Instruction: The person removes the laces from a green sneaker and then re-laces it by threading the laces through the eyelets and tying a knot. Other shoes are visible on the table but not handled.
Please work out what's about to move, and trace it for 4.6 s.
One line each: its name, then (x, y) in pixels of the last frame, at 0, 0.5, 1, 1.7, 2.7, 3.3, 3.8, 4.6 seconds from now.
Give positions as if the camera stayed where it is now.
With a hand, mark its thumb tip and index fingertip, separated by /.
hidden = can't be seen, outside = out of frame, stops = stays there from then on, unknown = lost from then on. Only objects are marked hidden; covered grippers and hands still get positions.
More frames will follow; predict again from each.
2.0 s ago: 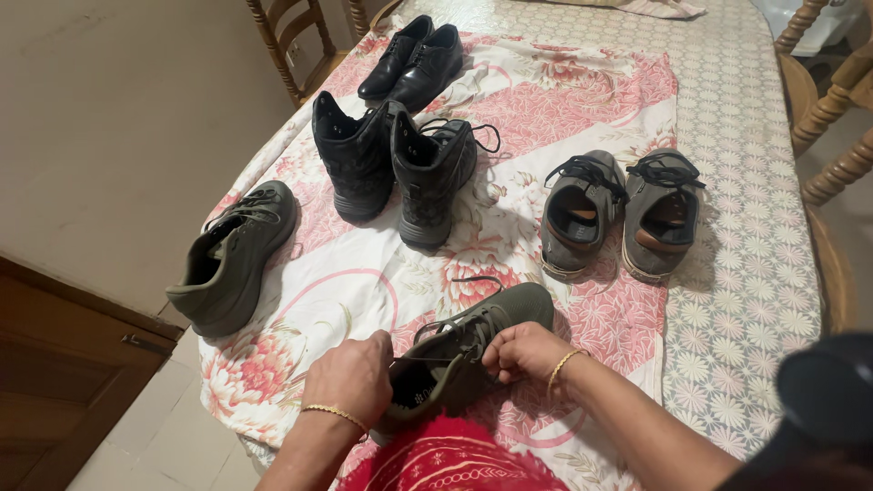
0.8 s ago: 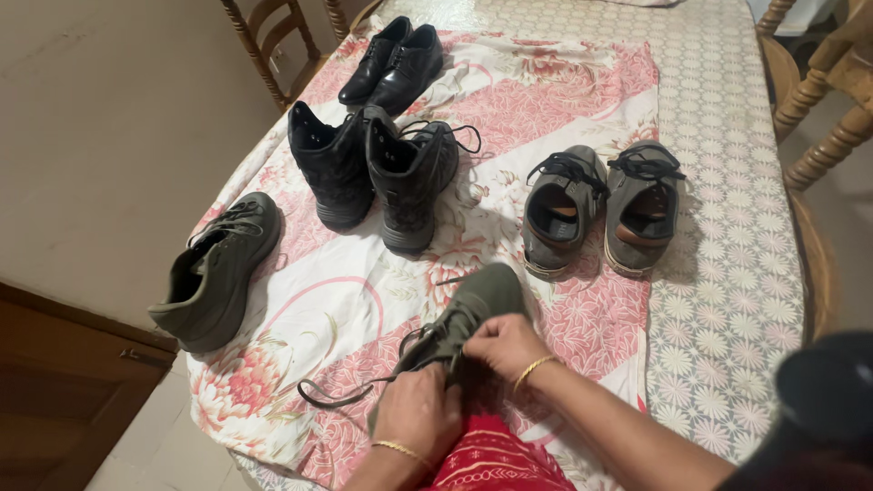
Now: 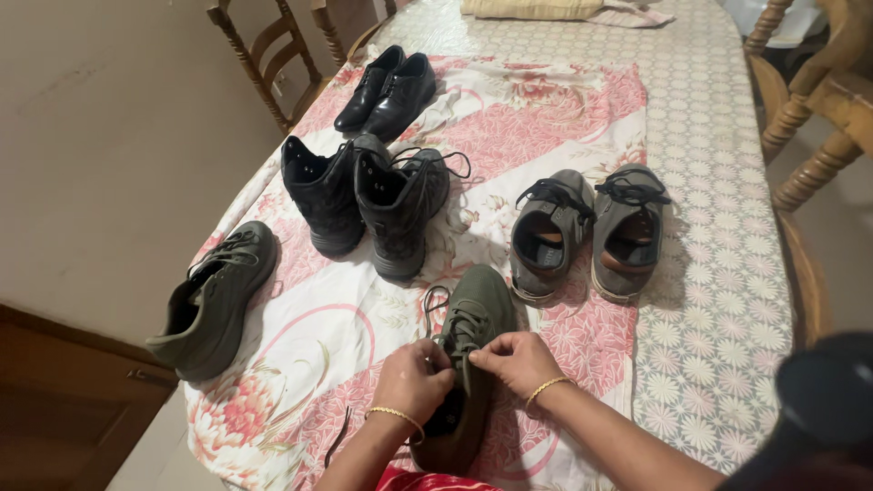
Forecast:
left hand: (448, 374)/(443, 366) (432, 356)/(427, 351) (444, 355)/(429, 351) (420, 366)/(436, 368) (444, 324)/(440, 326) (433, 349)/(429, 345) (405, 350)/(406, 349) (435, 368)/(441, 347)
right hand: (475, 358)/(485, 362) (481, 349)/(483, 347) (490, 338)/(489, 352) (482, 341)/(483, 351) (489, 339)/(484, 343) (477, 371)/(458, 323) (477, 374)/(460, 332) (484, 343)/(477, 326)

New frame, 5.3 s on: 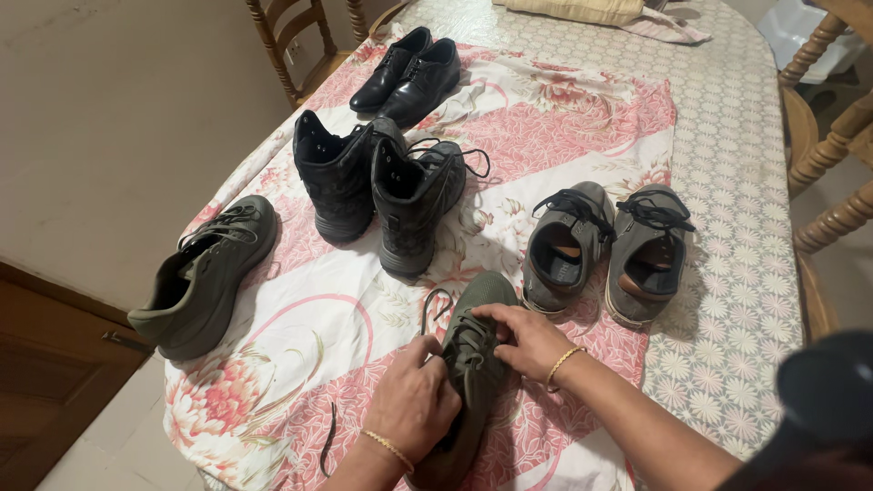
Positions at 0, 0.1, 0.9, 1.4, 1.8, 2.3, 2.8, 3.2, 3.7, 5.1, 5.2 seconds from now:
olive green sneaker: (472, 372) (470, 372) (468, 379) (462, 387) (451, 385) (456, 390) (456, 381) stops
olive green shoelace: (467, 344) (465, 344) (465, 351) (454, 356) (440, 356) (456, 347) (458, 339) (453, 341) (448, 350) stops
left hand: (447, 382)/(442, 377) (445, 386)/(435, 384) (434, 411)/(428, 406) (440, 423)/(433, 408) (410, 399)/(399, 372) (441, 368)/(455, 370) (446, 355)/(449, 348) (455, 416)/(439, 332) (428, 396)/(416, 361) (451, 406)/(391, 341) (448, 410)/(392, 348)
right hand: (499, 352)/(477, 312) (498, 352)/(477, 313) (500, 355)/(475, 329) (472, 364)/(465, 356) (475, 387)/(460, 363) (481, 385)/(469, 367) (483, 367)/(469, 352) (469, 366)/(472, 364) (466, 360)/(470, 356) (469, 374)/(473, 371) (472, 375)/(483, 379)

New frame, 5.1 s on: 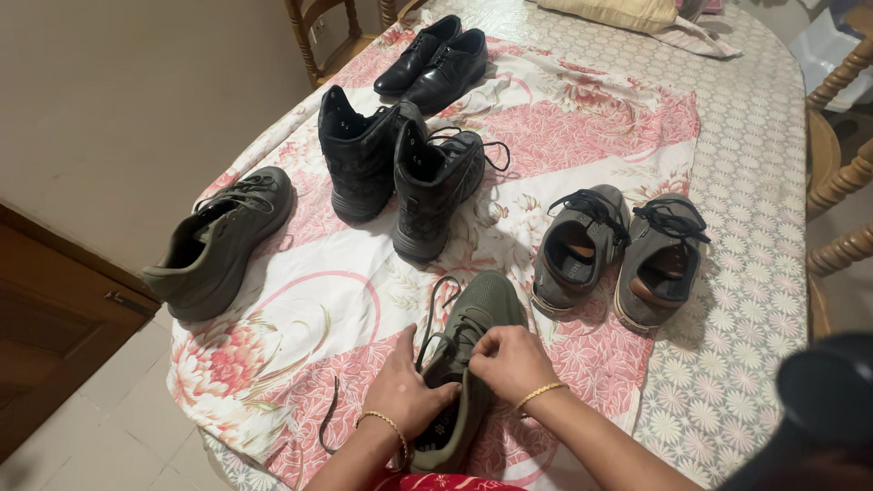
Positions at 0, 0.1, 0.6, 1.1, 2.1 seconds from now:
olive green sneaker: (464, 366) (464, 367) (464, 364) (464, 365) (472, 339)
left hand: (458, 389)/(403, 322) (454, 393)/(403, 328) (451, 393)/(410, 318) (454, 398)/(426, 325) (443, 362)/(444, 348)
right hand: (477, 361)/(481, 358) (479, 362)/(489, 367) (479, 346)/(479, 355) (491, 344)/(489, 352) (503, 339)/(503, 343)

